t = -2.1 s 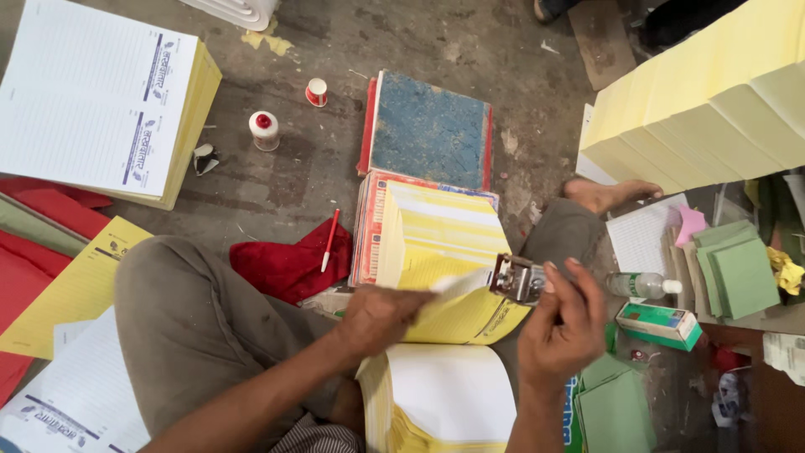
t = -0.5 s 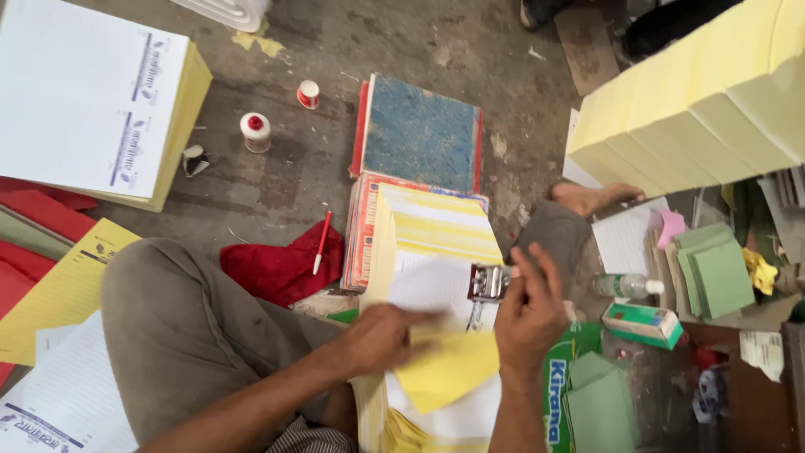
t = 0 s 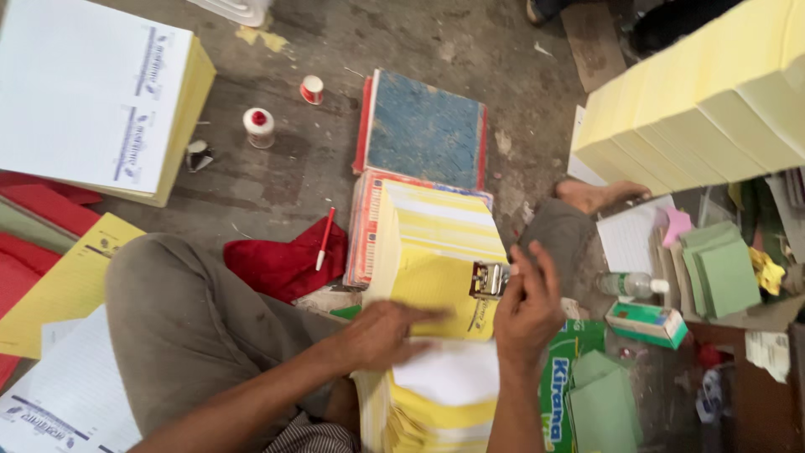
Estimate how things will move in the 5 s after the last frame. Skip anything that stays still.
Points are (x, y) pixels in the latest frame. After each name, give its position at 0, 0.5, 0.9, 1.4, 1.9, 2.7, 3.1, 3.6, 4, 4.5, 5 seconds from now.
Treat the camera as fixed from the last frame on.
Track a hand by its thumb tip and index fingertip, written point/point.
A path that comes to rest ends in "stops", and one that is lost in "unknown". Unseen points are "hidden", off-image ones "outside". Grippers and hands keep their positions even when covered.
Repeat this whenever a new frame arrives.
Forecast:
metal numbering stamp: (493, 281) (494, 287) (502, 275) (497, 283) (496, 286) (513, 284) (513, 291) (510, 290) (499, 295) (501, 290) (502, 286)
left hand: (423, 346)/(440, 313) (418, 306)/(428, 280) (423, 368)/(443, 343) (428, 349)/(442, 321) (425, 349)/(445, 318) (419, 312)/(434, 293) (405, 300)/(431, 279) (412, 289)/(430, 277) (408, 294)/(431, 272) (404, 285)/(424, 263) (403, 292)/(424, 269)
right hand: (519, 275)/(516, 253) (516, 277)/(512, 254) (531, 275)/(529, 256) (526, 278)/(524, 259) (524, 280)/(523, 261) (545, 287)/(544, 271) (539, 291)/(537, 272) (541, 290)/(538, 272) (523, 284)/(518, 264) stops

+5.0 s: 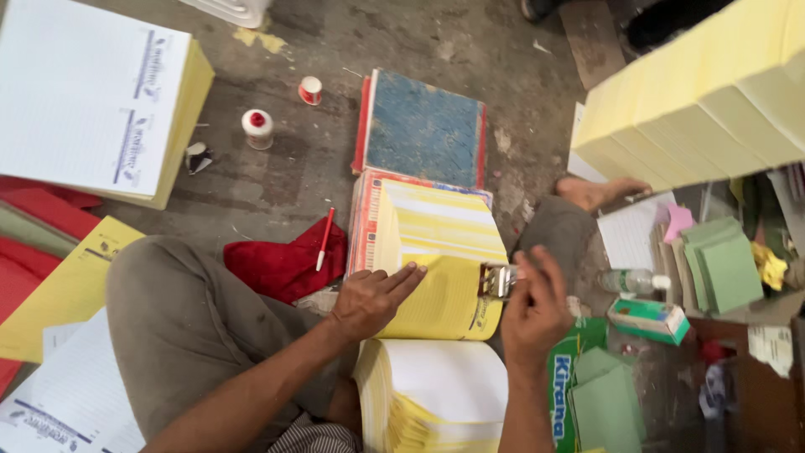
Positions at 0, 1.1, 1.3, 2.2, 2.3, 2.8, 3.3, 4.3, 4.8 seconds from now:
left hand: (401, 289)/(421, 266) (422, 335)/(443, 319) (416, 288)/(424, 261) (401, 290)/(416, 266) (404, 295)/(421, 275) (407, 292)/(425, 274) (407, 297)/(425, 278) (425, 345)/(440, 312) (427, 343)/(445, 311)
right hand: (524, 276)/(520, 257) (539, 277)/(536, 260) (511, 273)/(506, 254) (513, 281)/(511, 259) (529, 278)/(528, 260) (534, 275)/(534, 259) (539, 278)/(536, 264) (535, 271)/(534, 253) (532, 275)/(531, 257)

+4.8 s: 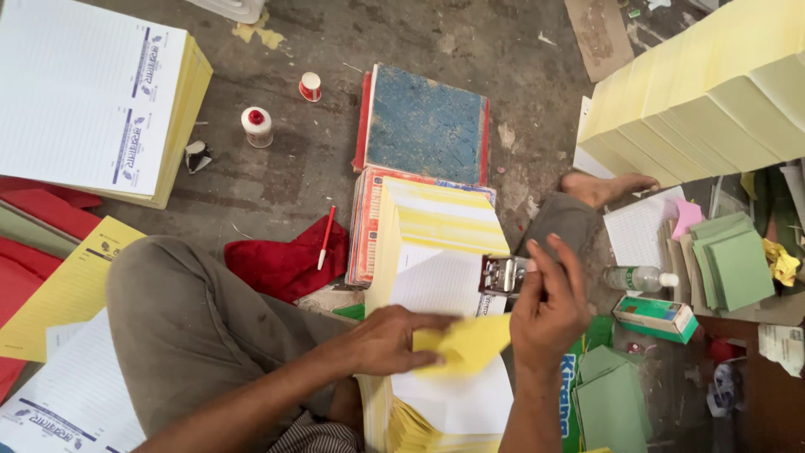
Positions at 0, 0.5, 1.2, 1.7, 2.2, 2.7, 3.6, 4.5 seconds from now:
metal numbering stamp: (504, 276) (504, 277) (489, 289) (497, 285) (494, 282) (500, 280) (520, 280) (492, 282)
left hand: (428, 342)/(447, 309) (431, 347)/(450, 320) (401, 286)/(418, 265) (404, 288)/(421, 264) (398, 284)/(417, 260) (405, 286)/(423, 264) (421, 346)/(443, 328) (402, 284)/(417, 262)
right hand: (536, 275)/(534, 256) (536, 272)/(535, 255) (512, 279)/(507, 257) (518, 273)/(513, 254) (517, 269)/(514, 249) (523, 271)/(520, 250) (554, 265)/(552, 249) (513, 269)/(510, 247)

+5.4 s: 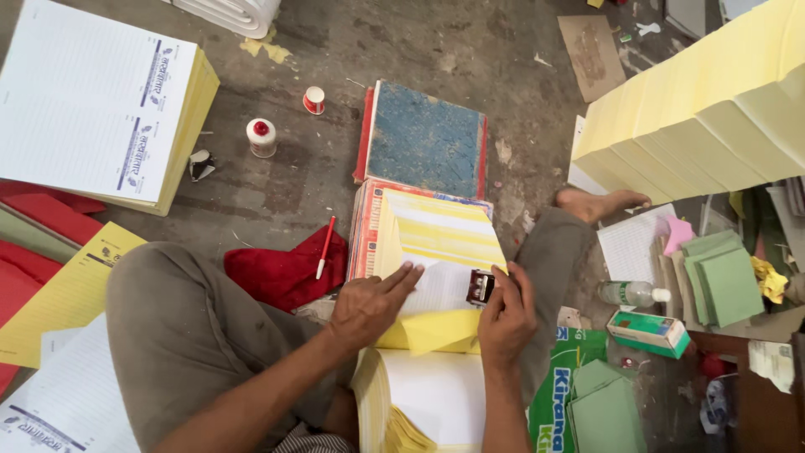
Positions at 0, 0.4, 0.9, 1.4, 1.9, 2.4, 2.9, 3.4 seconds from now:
metal numbering stamp: (482, 288) (493, 283) (490, 281) (491, 284) (488, 280) (518, 279) (527, 282) (501, 272)
stack of yellow and white forms: (435, 313) (437, 309) (437, 309) (440, 310) (435, 308) (430, 304) (427, 302) (425, 297)
left hand: (403, 299)/(420, 272) (424, 325)/(438, 294) (421, 316)/(432, 287) (419, 320)/(433, 291) (417, 311)/(424, 284) (388, 284)/(404, 263) (380, 284)/(396, 259) (404, 377)/(420, 359)
right hand: (507, 274)/(501, 255) (520, 274)/(519, 254) (513, 271)/(514, 252) (515, 271)/(511, 252) (509, 269)/(505, 247) (551, 272)/(552, 255) (560, 272)/(563, 257) (529, 253)/(530, 238)

